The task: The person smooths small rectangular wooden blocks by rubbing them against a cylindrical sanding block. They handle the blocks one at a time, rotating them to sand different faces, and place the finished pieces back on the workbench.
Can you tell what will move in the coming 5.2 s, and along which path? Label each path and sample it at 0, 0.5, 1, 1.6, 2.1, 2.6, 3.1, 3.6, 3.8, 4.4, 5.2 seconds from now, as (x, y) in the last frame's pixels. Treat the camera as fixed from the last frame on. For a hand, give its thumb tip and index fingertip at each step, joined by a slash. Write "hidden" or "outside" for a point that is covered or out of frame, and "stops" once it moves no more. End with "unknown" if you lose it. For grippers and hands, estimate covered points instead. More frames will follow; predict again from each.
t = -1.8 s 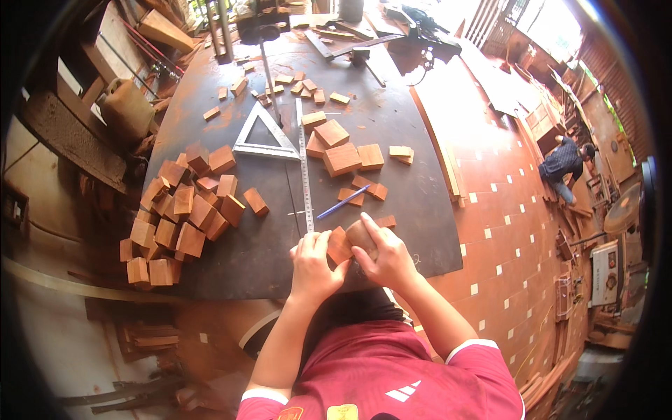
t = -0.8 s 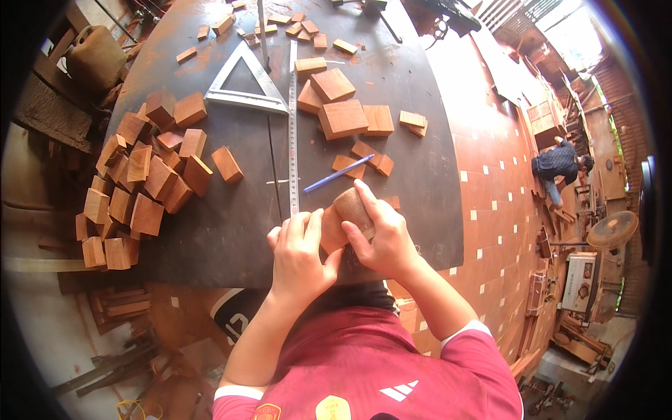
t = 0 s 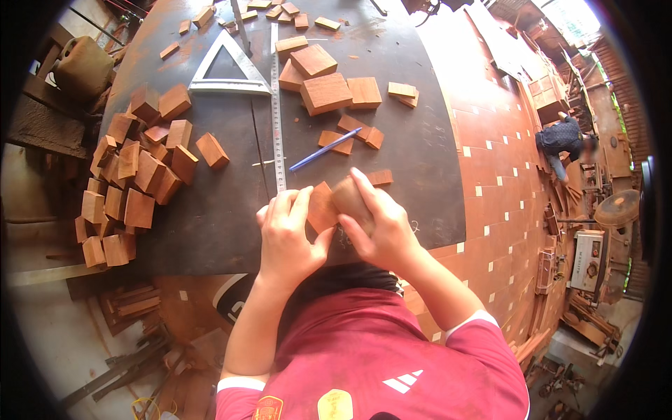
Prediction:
cylindrical sanding block: (353, 199) (359, 214) (348, 185) (355, 212) (357, 201) hidden hidden hidden hidden hidden hidden
left hand: (327, 228)/(309, 188) (328, 230)/(311, 189) (332, 229)/(313, 189) (325, 231)/(311, 191) (338, 223)/(312, 180) (262, 307)/(245, 300) (274, 302)/(259, 296) (249, 324)/(245, 315) (197, 352)/(204, 326) (247, 319)/(258, 308) (212, 283)/(206, 282)
right hand: (344, 223)/(357, 170) (346, 230)/(360, 177) (344, 204)/(355, 155) (344, 230)/(359, 178) (353, 219)/(361, 174) (301, 248)/(304, 204) (252, 255)/(245, 223) (267, 238)/(265, 213) (292, 222)/(293, 201) (387, 240)/(389, 239) (398, 297)/(391, 284)

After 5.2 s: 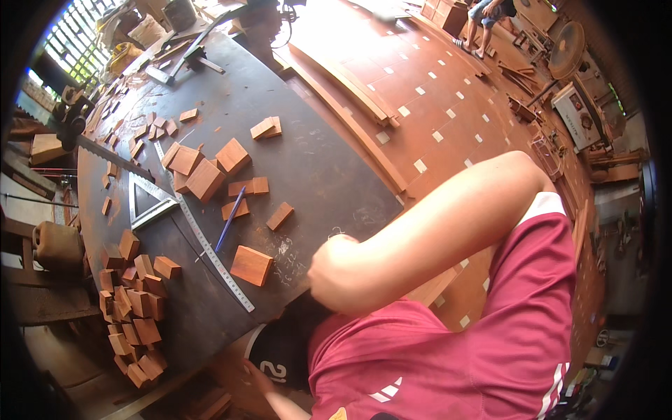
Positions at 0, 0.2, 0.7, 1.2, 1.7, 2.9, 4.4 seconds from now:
rectangular wooden block: (252, 266) (252, 266) (252, 266) (250, 266) (252, 261) (265, 269) (271, 265)
cylindrical sanding block: hidden hidden (288, 238) (288, 246) (261, 246) (289, 245) (293, 254)
left hand: (243, 358)/(243, 360) (259, 369)/(256, 367) (274, 315)/(226, 302) (269, 277)/(233, 258) (273, 273)/(238, 253) (293, 270)/(246, 253) (285, 276)/(257, 255)
right hand: (359, 301)/(351, 291) (336, 305)/(328, 298) (298, 257)/(282, 214) (298, 265)/(278, 221) (279, 265)/(248, 229) (300, 265)/(279, 220) (293, 271)/(285, 225)

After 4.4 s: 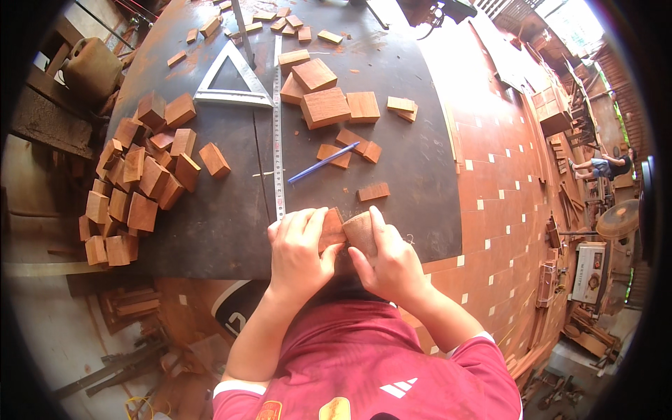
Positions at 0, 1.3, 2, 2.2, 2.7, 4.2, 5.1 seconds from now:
cylindrical sanding block: (361, 233) (362, 223) (364, 231) (357, 215) (354, 214) (353, 212) (350, 207)
right hand: (349, 248)/(373, 203) (351, 239)/(369, 193) (354, 247)/(372, 200) (350, 234)/(364, 185) (348, 235)/(364, 187) (346, 228)/(362, 181) (344, 229)/(359, 179)

